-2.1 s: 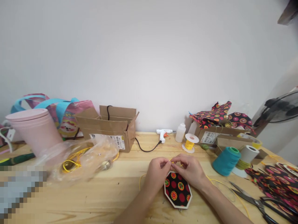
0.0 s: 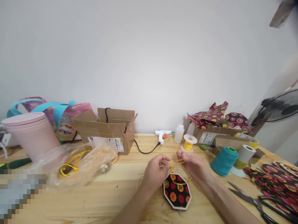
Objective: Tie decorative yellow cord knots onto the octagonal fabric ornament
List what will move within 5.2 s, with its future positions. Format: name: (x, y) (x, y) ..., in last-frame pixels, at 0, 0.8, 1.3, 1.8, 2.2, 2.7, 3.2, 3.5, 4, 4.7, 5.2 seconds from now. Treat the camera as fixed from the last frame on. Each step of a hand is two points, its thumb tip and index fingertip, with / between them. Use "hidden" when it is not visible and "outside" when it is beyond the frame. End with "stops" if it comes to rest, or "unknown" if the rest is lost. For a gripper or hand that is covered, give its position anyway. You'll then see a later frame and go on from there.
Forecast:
left hand: (170, 165)/(170, 161) (169, 165)/(170, 162) (170, 167)/(171, 162) (171, 165)/(173, 164) (171, 163)/(173, 165) stops

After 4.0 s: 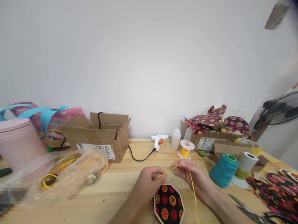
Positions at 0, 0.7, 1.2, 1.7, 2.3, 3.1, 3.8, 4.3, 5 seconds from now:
right hand: (181, 163)/(179, 165) (183, 166)/(186, 172) (181, 169)/(182, 174) (181, 169)/(183, 174) (182, 164)/(183, 168) (183, 162)/(184, 163) (183, 161)/(185, 161) (172, 179)/(166, 168) (171, 176)/(168, 179)

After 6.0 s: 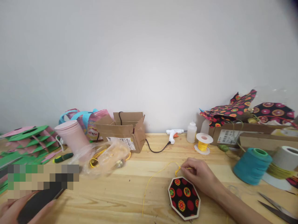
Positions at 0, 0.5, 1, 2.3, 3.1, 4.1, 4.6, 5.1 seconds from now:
right hand: (185, 168)/(183, 173) (184, 168)/(183, 173) (184, 168)/(182, 172) (182, 168)/(183, 171) (181, 168)/(183, 171) (185, 162)/(186, 164) (181, 160)/(180, 163) (182, 164)/(180, 164)

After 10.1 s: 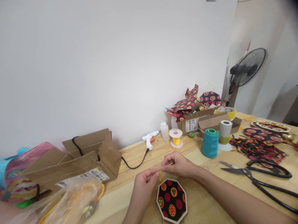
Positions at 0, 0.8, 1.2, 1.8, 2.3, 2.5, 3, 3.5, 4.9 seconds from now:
octagonal fabric ornament: (172, 200) (172, 201) (171, 199) (168, 196) (170, 197) stops
right hand: (161, 169)/(161, 170) (163, 165)/(163, 168) (165, 156)/(166, 158) (160, 173)/(157, 171) (162, 169)/(161, 175) (165, 165)/(160, 173) (168, 164)/(162, 168) (167, 162)/(162, 166) (160, 174)/(153, 173)

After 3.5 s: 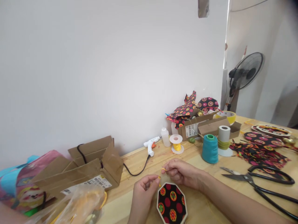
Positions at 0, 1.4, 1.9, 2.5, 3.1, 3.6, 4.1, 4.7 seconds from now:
right hand: (167, 169)/(163, 173) (161, 181)/(154, 180) (164, 179)/(155, 173) (163, 175)/(168, 182) (164, 174)/(171, 181) (160, 167)/(157, 177) (166, 175)/(157, 182) (163, 181)/(158, 180)

